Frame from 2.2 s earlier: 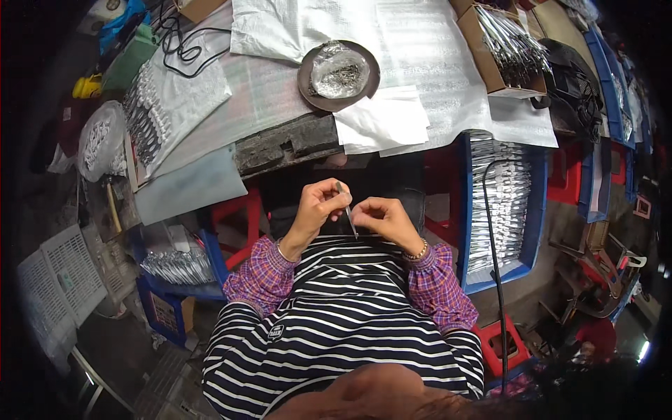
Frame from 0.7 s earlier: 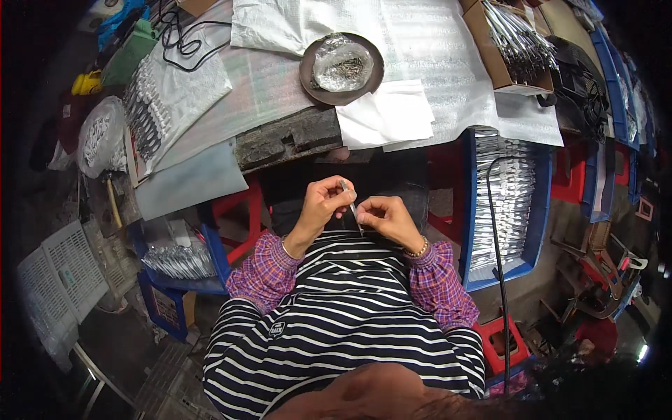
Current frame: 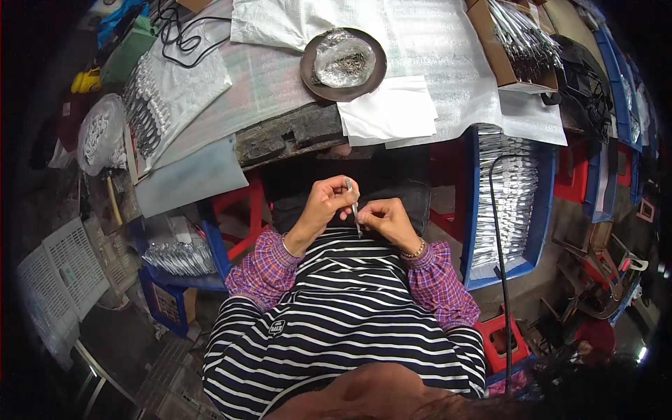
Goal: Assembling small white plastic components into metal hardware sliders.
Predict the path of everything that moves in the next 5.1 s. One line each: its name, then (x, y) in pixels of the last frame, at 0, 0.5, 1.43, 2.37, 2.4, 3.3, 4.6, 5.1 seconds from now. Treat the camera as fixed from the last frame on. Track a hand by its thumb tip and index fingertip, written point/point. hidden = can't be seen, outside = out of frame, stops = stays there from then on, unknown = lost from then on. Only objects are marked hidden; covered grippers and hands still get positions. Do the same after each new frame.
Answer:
slim metal slider strip: (354, 207) (354, 206) (353, 204) (362, 191) (362, 193) (367, 195) (363, 195) (370, 195)
left hand: (357, 192)/(356, 195) (354, 189)/(354, 192) (349, 187)/(350, 186) (353, 202)/(358, 188) (354, 202)/(359, 189) (358, 205)/(362, 196) (356, 206)/(359, 200) (361, 207)/(366, 199)
right hand: (358, 215)/(358, 221) (359, 211)/(356, 217) (364, 209)/(358, 213) (377, 197)/(376, 188) (374, 199)/(371, 192) (369, 198)/(369, 196) stops

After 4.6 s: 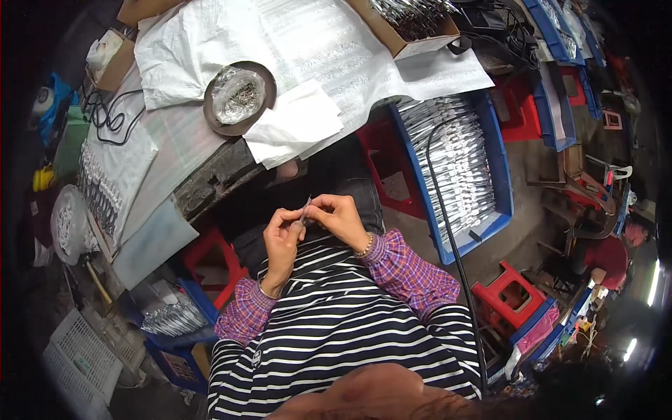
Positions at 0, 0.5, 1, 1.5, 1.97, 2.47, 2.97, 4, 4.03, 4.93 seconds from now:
slim metal slider strip: (306, 210) (311, 208) (302, 208) (308, 212) (305, 208) (302, 209) (300, 209) (294, 214) (292, 215) (282, 217)
left hand: (302, 222)/(303, 216) (307, 221)/(308, 213) (302, 219)/(300, 203) (306, 223)/(307, 207) (301, 220)/(301, 205) (314, 234)/(312, 228) (181, 280)/(170, 283) (202, 298)/(196, 293) (202, 298)/(195, 294) (229, 238)/(225, 229)
right hand: (308, 210)/(307, 211) (312, 209)/(310, 212) (310, 209)/(308, 210) (314, 206)/(315, 203) (310, 205)/(311, 217) (323, 215)/(315, 221) (307, 212)/(300, 212) (302, 219)/(294, 218) (302, 220)/(293, 219) (291, 222)/(282, 223)

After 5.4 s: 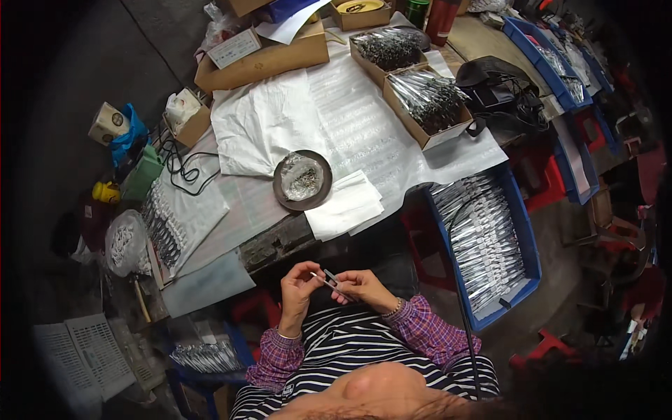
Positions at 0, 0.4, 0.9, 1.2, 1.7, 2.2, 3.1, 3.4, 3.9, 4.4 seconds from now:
slim metal slider strip: (323, 280) (325, 278) (331, 287) (339, 285) (337, 285) (337, 285) (340, 292) (339, 295) (333, 289) (333, 289)
metal slider channel housing: (330, 277) (330, 276) (332, 284) (339, 282) (338, 283) (338, 284) (340, 291) (338, 294) (333, 288) (333, 288)
left hand: (322, 278)/(317, 266) (320, 276)/(322, 270) (320, 278)/(323, 274) (329, 279)/(332, 273) (330, 282)/(331, 275) (330, 283)/(332, 277) (333, 285)/(334, 274) (330, 288)/(334, 278) (327, 292)/(325, 280) (314, 290)/(314, 278)
right hand: (339, 285)/(331, 284) (339, 286)/(334, 277) (340, 290)/(334, 285) (344, 289)/(336, 282) (343, 290)/(336, 283) (344, 292)/(336, 284) (343, 295)/(334, 292) (342, 297)/(332, 295) (346, 293)/(341, 284) (375, 272)/(372, 272)

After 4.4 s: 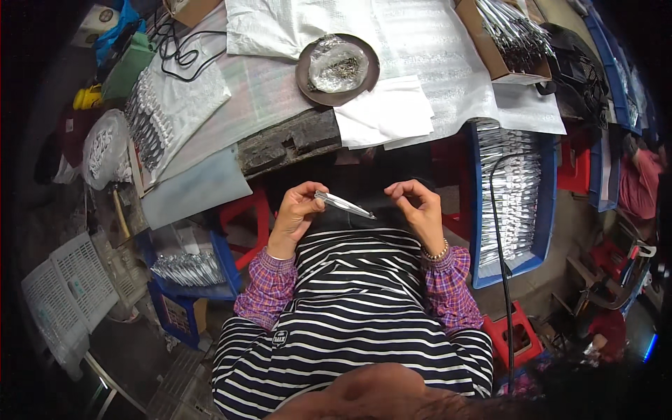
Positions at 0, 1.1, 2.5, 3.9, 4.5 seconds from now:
slim metal slider strip: (344, 206) (334, 193) (332, 193) stops
metal slider channel housing: (344, 205) (334, 193) (332, 193) stops
left hand: (323, 204)/(324, 189) (333, 200)/(335, 185) (108, 169)/(108, 162) (90, 166)/(88, 164) (96, 157)/(96, 153)
right hand: (398, 197)/(395, 196) (344, 200)/(336, 187) (338, 202)/(338, 190) stops

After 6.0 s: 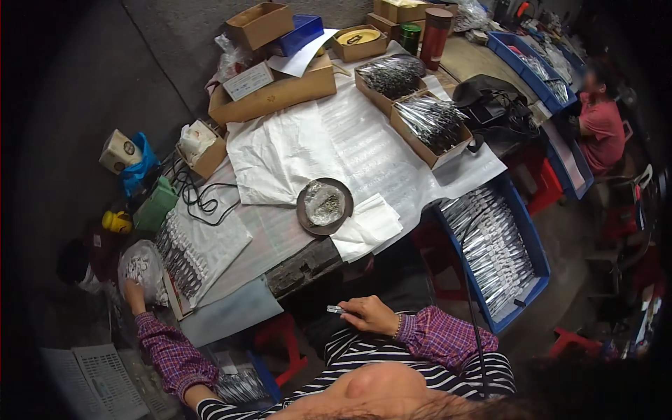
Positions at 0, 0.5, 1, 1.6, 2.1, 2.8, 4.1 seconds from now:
slim metal slider strip: (336, 310) (336, 307) (344, 308) (340, 307) (352, 311) (350, 316) (353, 323)
metal slider channel housing: (336, 310) (336, 307) (344, 308) (340, 307) (352, 311) (350, 316) (353, 323)
small white plastic insert: hidden hidden hidden (270, 298) (330, 309) (341, 317) (344, 325)
left hand: (135, 285)/(132, 282) (125, 277)/(125, 276) (126, 271)/(126, 269) (272, 305)/(271, 284) (332, 314)/(336, 304) (337, 314)/(341, 320) (342, 329)/(342, 320)
right hand: (344, 317)/(341, 308) (345, 315)/(342, 306) (352, 314)/(348, 305) (349, 315)/(343, 304) (362, 317)/(356, 306) (360, 321)/(353, 309) (361, 327)/(358, 321)

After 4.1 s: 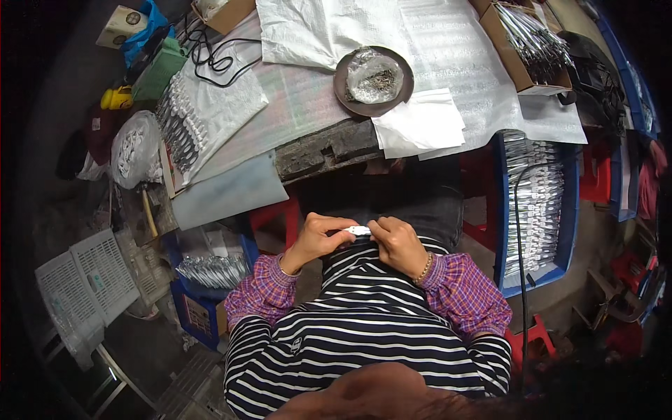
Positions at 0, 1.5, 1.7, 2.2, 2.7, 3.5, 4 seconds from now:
metal slider channel housing: (368, 231) (362, 227) (363, 226) (361, 225) (358, 223) (352, 220) hidden
small white plastic insert: (356, 230) (353, 224) (352, 223) (350, 222) (350, 208) (338, 215) hidden
left hand: (353, 234)/(356, 224) (347, 229)/(353, 218) (346, 228)/(352, 218) (345, 226)/(350, 217) (395, 259)/(413, 227) (427, 259)/(437, 250) (391, 237)/(421, 240)
right hand: (375, 238)/(373, 231) (370, 236)/(368, 224) (370, 235)/(367, 223) (368, 235)/(367, 223) (381, 233)/(375, 222) (355, 226)/(353, 215) (378, 238)/(372, 224)

